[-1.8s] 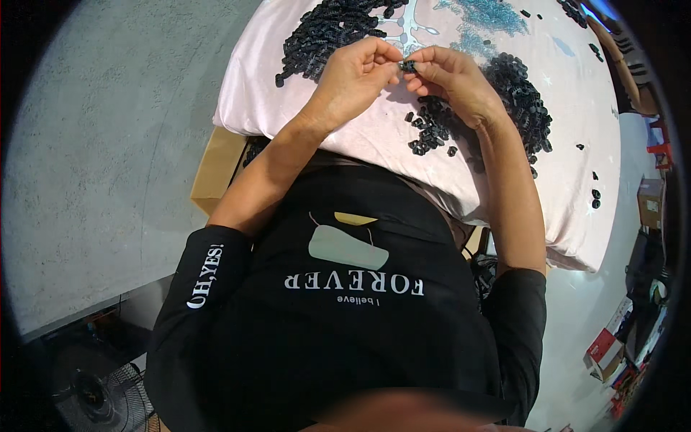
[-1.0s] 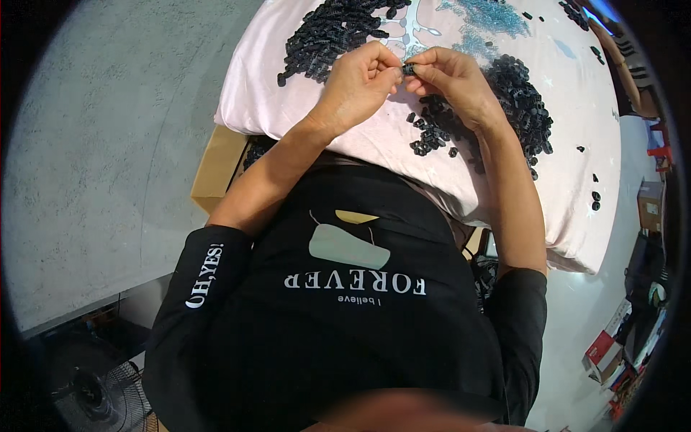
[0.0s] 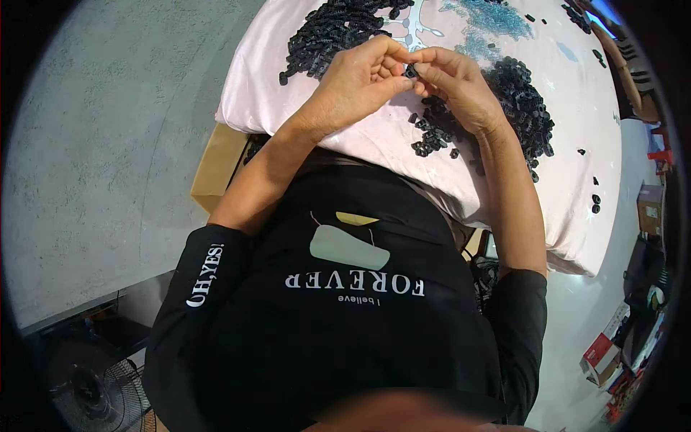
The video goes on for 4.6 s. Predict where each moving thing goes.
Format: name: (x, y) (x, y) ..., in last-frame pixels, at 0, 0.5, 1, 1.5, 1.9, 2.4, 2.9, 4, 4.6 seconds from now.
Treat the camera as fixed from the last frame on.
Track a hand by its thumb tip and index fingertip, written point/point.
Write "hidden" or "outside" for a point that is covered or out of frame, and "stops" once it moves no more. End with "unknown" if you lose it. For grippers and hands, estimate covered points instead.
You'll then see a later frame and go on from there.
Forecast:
small black plastic clip: (411, 71) (411, 84) (366, 47) hidden hidden hidden hidden hidden hidden
left hand: (405, 82)/(407, 63) (413, 99)/(419, 76) (372, 57)/(367, 40) (375, 59)/(378, 54) (423, 98)/(422, 94) (407, 99)/(406, 96) (460, 96)/(470, 80) (439, 112)/(454, 104) (412, 85)/(420, 67)
right hand: (417, 66)/(407, 62) (413, 75)/(402, 56) (429, 58)/(420, 50) (455, 43)/(449, 38) (460, 42)/(453, 35) (459, 44)/(451, 38) (558, 52)/(537, 34) (485, 35)/(477, 30) (439, 57)/(432, 61)

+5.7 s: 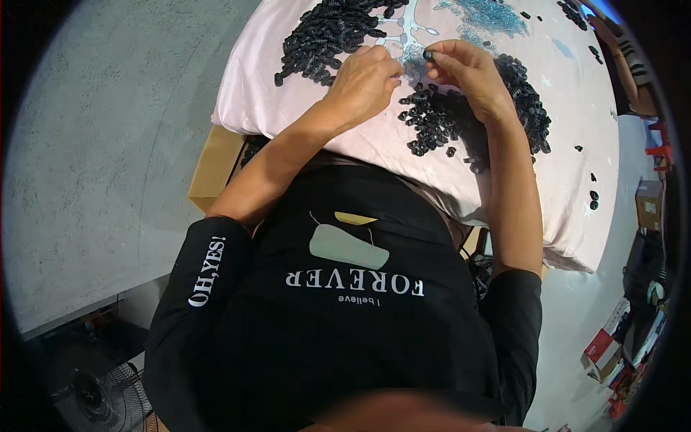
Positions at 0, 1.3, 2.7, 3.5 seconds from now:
small black plastic clip half: (429, 54) (424, 57) (420, 60) (409, 71)
left hand: (396, 78)/(396, 74) (371, 133)/(371, 130) (391, 104)/(386, 99) (394, 73)/(388, 71)
right hand: (434, 55)/(427, 51) (430, 57)/(423, 54) (427, 59)/(419, 57) (417, 69)/(407, 66)

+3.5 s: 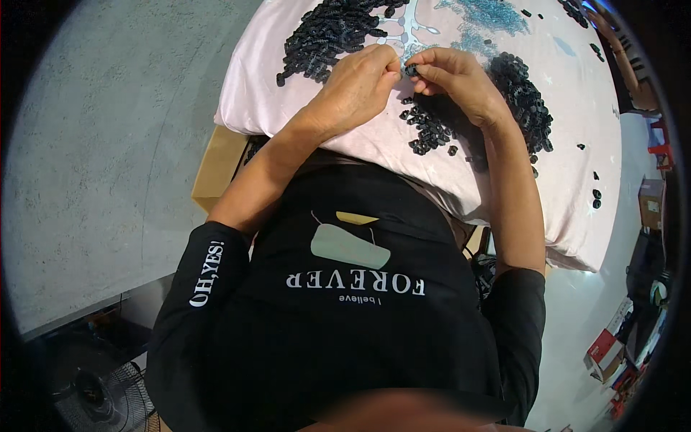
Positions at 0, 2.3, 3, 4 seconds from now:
left hand: (394, 73)/(389, 71) (399, 62)/(401, 57) (394, 65)/(395, 64) (405, 91)/(416, 70)
right hand: (418, 68)/(408, 65) (420, 60)/(414, 58) (411, 65)/(405, 64) (410, 70)/(401, 52)

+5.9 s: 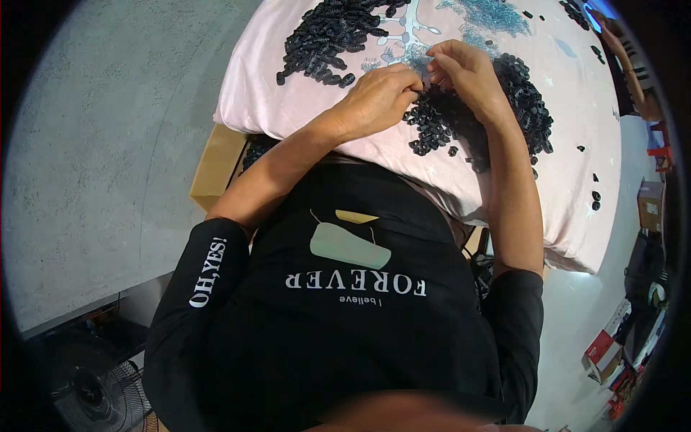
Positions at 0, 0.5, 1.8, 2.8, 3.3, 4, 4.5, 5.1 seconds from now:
small black plastic clip half: (416, 92) (410, 75) (435, 48) (423, 56) (414, 62) (414, 61) (416, 61) (423, 53)
left hand: (413, 94)/(415, 89) (401, 78)/(403, 73) (378, 76)/(381, 74) (382, 69)/(382, 64) (398, 59)/(401, 54) (402, 61)/(403, 56) (409, 60)/(407, 59) (405, 92)/(406, 92)
right hand: (435, 55)/(428, 54) (413, 76)/(412, 70) (433, 53)/(427, 42) (425, 59)/(418, 53) (418, 63)/(411, 56) (418, 64)/(412, 57) (421, 62)/(414, 55) (428, 55)/(421, 48)

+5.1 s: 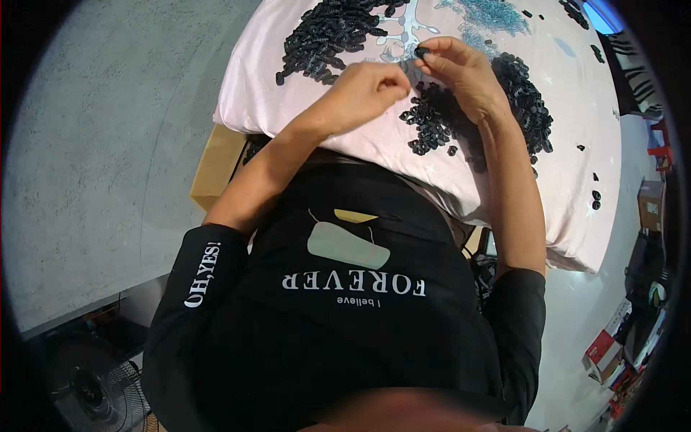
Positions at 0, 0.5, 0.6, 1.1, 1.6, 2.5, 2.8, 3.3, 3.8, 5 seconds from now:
small black plastic clip half: (421, 52) (421, 52) (417, 56) (410, 65) (408, 68) (409, 65) (407, 72) (405, 79) (336, 28) hidden
small black plastic clip half: (405, 116) (397, 108) (395, 96) (404, 65) (404, 68) (405, 66) (404, 73) (404, 80) (334, 28) hidden
left hand: (403, 91)/(404, 91) (396, 111)/(397, 104) (395, 102)/(395, 96) (395, 66)/(401, 60) (397, 71)/(399, 67) (400, 72)/(400, 63) (402, 85)/(415, 66) (404, 93)/(413, 73) (342, 37)/(336, 22) (445, 85)/(444, 83)
right hand: (426, 54)/(419, 47) (426, 54)/(420, 48) (425, 57)/(417, 51) (416, 64)/(408, 60) (413, 67)/(407, 65) (416, 63)/(405, 59) (410, 67)/(400, 50) (407, 73)/(396, 55) (458, 38)/(449, 33) (470, 36)/(461, 27)

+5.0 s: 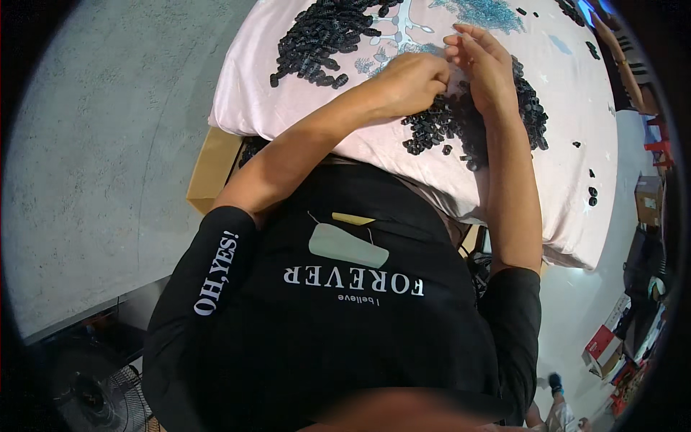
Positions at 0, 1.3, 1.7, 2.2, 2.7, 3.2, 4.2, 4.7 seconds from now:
small black plastic clip half: hidden (439, 42) (421, 52) (411, 62) (409, 64) (421, 49) (407, 62) (406, 67)
small black plastic clip half: hidden (401, 88) (401, 88) (401, 88) (401, 88) (401, 89) (401, 64) (403, 67)
left hand: (439, 86)/(438, 83) (381, 77)/(384, 73) (377, 85)/(378, 82) (390, 63)/(388, 59) (400, 66)/(397, 63) (399, 89)/(403, 86) (392, 65)/(396, 59) (392, 66)/(396, 63)
right hand: (464, 36)/(455, 27) (441, 42)/(435, 38) (425, 55)/(418, 49) (417, 61)/(409, 56) (414, 63)/(405, 60) (427, 50)/(420, 47) (413, 61)/(407, 60) (412, 62)/(406, 62)

